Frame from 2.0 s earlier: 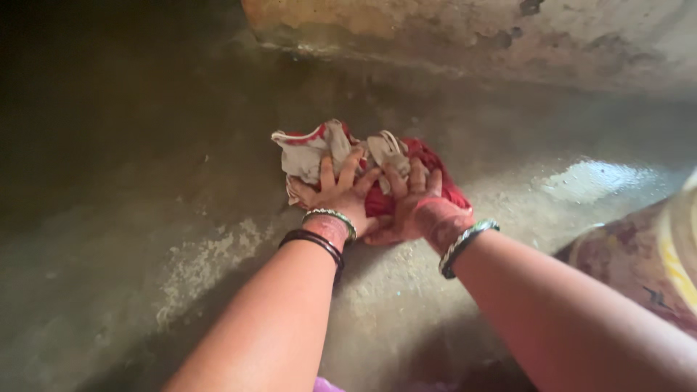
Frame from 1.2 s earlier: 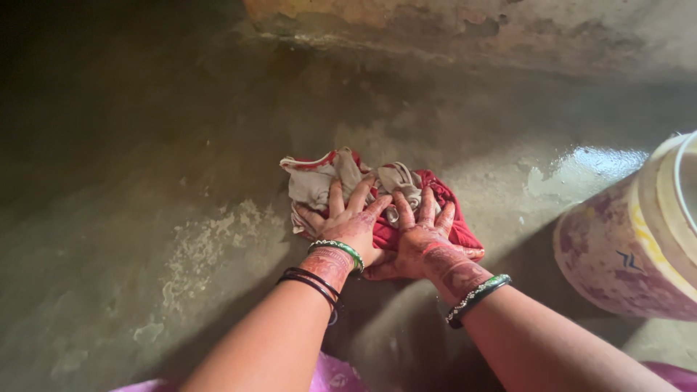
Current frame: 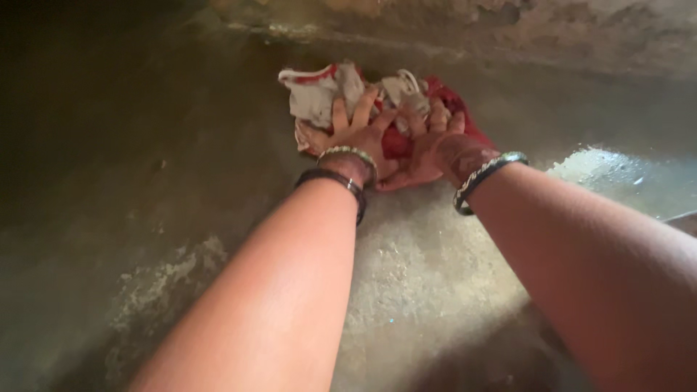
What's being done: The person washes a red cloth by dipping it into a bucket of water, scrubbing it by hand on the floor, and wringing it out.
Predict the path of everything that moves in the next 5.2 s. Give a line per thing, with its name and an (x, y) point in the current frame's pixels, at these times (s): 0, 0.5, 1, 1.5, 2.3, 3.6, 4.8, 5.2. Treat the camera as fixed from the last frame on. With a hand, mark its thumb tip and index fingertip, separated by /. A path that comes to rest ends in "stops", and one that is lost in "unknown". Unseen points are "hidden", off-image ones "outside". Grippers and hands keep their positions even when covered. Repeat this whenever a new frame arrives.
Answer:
red and beige cloth: (381, 114) (371, 222) (376, 250) (371, 184) (367, 124) (354, 234) (337, 107) (343, 186)
left hand: (393, 180)/(393, 113) (391, 291)/(380, 215) (388, 330)/(381, 239) (379, 249)/(377, 175) (378, 178)/(374, 112) (375, 317)/(362, 221) (357, 163)/(346, 101) (371, 251)/(356, 171)
right hand: (382, 193)/(397, 118) (369, 318)/(386, 212) (376, 359)/(395, 231) (372, 268)/(384, 175) (359, 194)/(383, 111) (371, 328)/(374, 211) (346, 172)/(363, 91) (358, 269)/(370, 166)

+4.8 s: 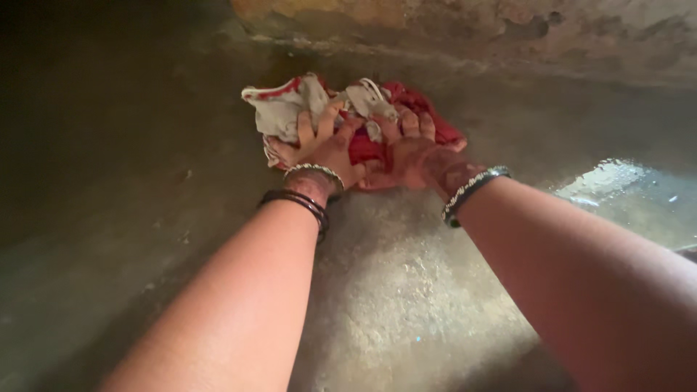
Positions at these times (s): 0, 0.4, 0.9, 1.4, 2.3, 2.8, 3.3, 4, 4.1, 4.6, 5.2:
red and beige cloth: (352, 127) (357, 204) (360, 277) (369, 211) (356, 119) (350, 227) (343, 260) (334, 119) (330, 107) (322, 105) (326, 131)
left hand: (370, 179)/(360, 121) (381, 265)/(369, 190) (390, 352)/(370, 266) (395, 276)/(378, 198) (383, 168)/(366, 113) (387, 293)/(359, 217) (372, 337)/(355, 242) (350, 176)/(343, 114) (348, 162)/(338, 102) (349, 156)/(334, 98) (367, 168)/(352, 92)
right hand: (360, 188)/(376, 111) (369, 281)/(382, 184) (385, 379)/(387, 263) (376, 296)/(382, 179) (365, 187)/(377, 111) (370, 317)/(373, 211) (366, 368)/(368, 237) (341, 196)/(355, 108) (337, 180)/(353, 95) (337, 175)/(346, 94) (394, 181)/(427, 113)

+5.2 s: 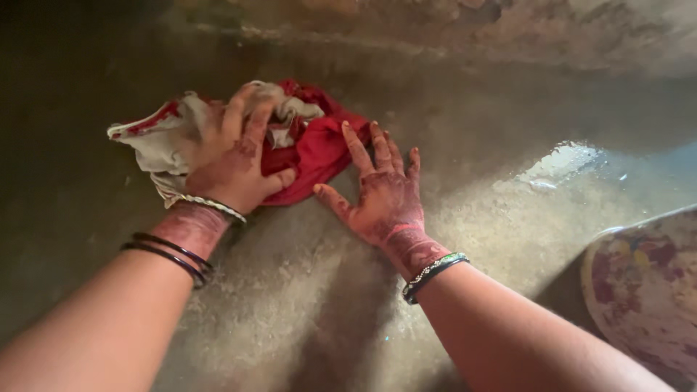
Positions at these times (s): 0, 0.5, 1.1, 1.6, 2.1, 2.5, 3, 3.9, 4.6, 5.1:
red and beige cloth: (245, 142) (145, 115) (283, 74) (214, 72) (225, 76) (296, 92) (320, 85) (328, 83) (417, 75) (407, 104)
left hand: (291, 177)/(271, 100) (194, 118)/(164, 78) (336, 82)/(318, 73) (274, 42)/(256, 19) (258, 70)/(244, 33) (331, 96)/(325, 79) (376, 65)/(336, 24) (333, 86)/(319, 57) (419, 90)/(410, 47) (406, 113)/(404, 85)
right hand: (316, 191)/(348, 122) (325, 191)/(353, 124) (321, 194)/(373, 126) (328, 191)/(381, 122) (325, 192)/(381, 123) (327, 194)/(386, 126) (327, 209)/(374, 129) (363, 94)/(345, 62) (442, 86)/(448, 36) (429, 107)/(442, 81)

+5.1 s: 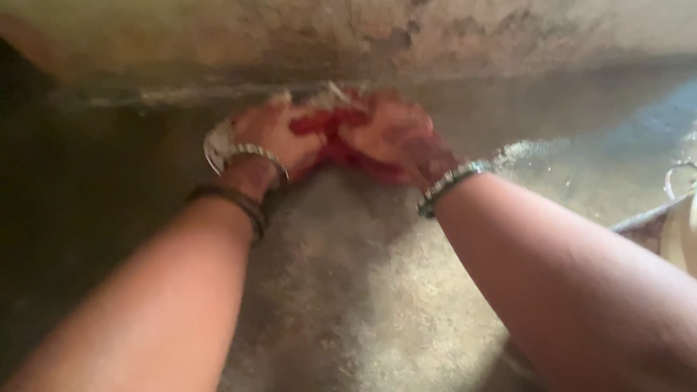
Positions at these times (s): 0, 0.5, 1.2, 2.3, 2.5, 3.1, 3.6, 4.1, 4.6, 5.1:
red and beige cloth: (321, 131) (308, 282) (292, 193) (271, 230) (270, 304) (252, 249) (225, 122) (227, 152) (246, 323) (247, 295)
left hand: (323, 139)/(318, 112) (318, 290)/(306, 259) (302, 200)/(294, 165) (283, 254)/(257, 202) (282, 330)/(254, 271) (259, 267)/(237, 215) (237, 134)/(207, 92) (236, 167)/(205, 131) (259, 345)/(221, 289) (258, 313)/(222, 257)
right hand: (339, 131)/(351, 103) (333, 283)/(331, 220) (325, 197)/(327, 160) (305, 252)/(298, 199) (305, 335)/(290, 276) (279, 281)/(266, 221) (251, 139)/(243, 93) (252, 171)/(246, 126) (279, 357)/(263, 291) (278, 324)/(264, 265)

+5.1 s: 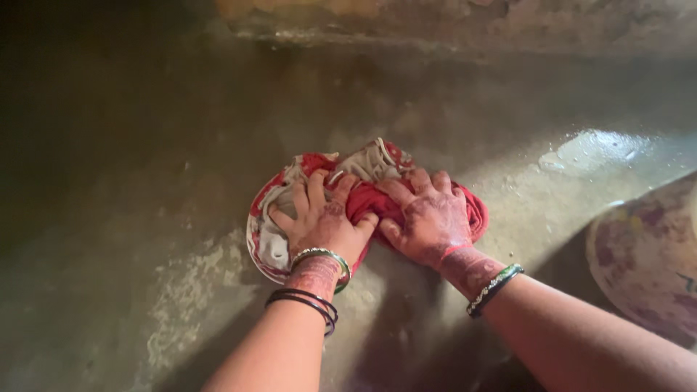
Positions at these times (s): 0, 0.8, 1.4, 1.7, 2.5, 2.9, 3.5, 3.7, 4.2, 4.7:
red and beige cloth: (365, 204) (357, 44) (354, 135) (348, 209) (344, 144) (323, 71) (333, 103) (330, 145) (319, 222) (271, 122)
left hand: (373, 217)/(348, 174) (364, 52)/(346, 16) (363, 147)/(340, 112) (356, 229)/(334, 183) (355, 162)/(333, 119) (333, 83)/(314, 45) (342, 111)/(320, 78) (341, 157)/(317, 120) (321, 240)/(303, 190) (278, 143)/(258, 96)
right hand: (386, 227)/(380, 184) (375, 57)/(383, 21) (374, 152)/(377, 113) (372, 236)/(369, 190) (366, 166)/(366, 124) (343, 89)/(349, 52) (355, 119)/(359, 85) (354, 167)/(353, 123) (346, 250)/(339, 203) (294, 146)/(289, 102)

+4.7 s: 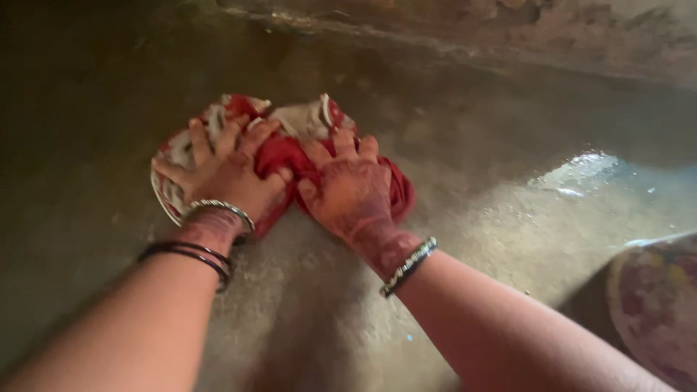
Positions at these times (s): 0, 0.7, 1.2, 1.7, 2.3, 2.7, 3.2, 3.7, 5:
red and beige cloth: (281, 158) (259, 121) (321, 234) (330, 221) (314, 90) (320, 144) (341, 268) (348, 196) (347, 194)
left hand: (288, 180)/(267, 125) (268, 137)/(237, 94) (331, 260)/(297, 206) (339, 245)/(314, 183) (321, 105)/(292, 59) (326, 157)/(298, 112) (348, 291)/(319, 232) (350, 216)/(324, 165) (349, 214)/(322, 164)
right hand: (306, 187)/(303, 138) (285, 144)/(282, 103) (351, 265)/(338, 219) (356, 252)/(350, 201) (336, 109)/(342, 77) (345, 168)/(342, 124) (370, 302)/(368, 253) (368, 226)/(374, 179) (369, 219)/(369, 171)

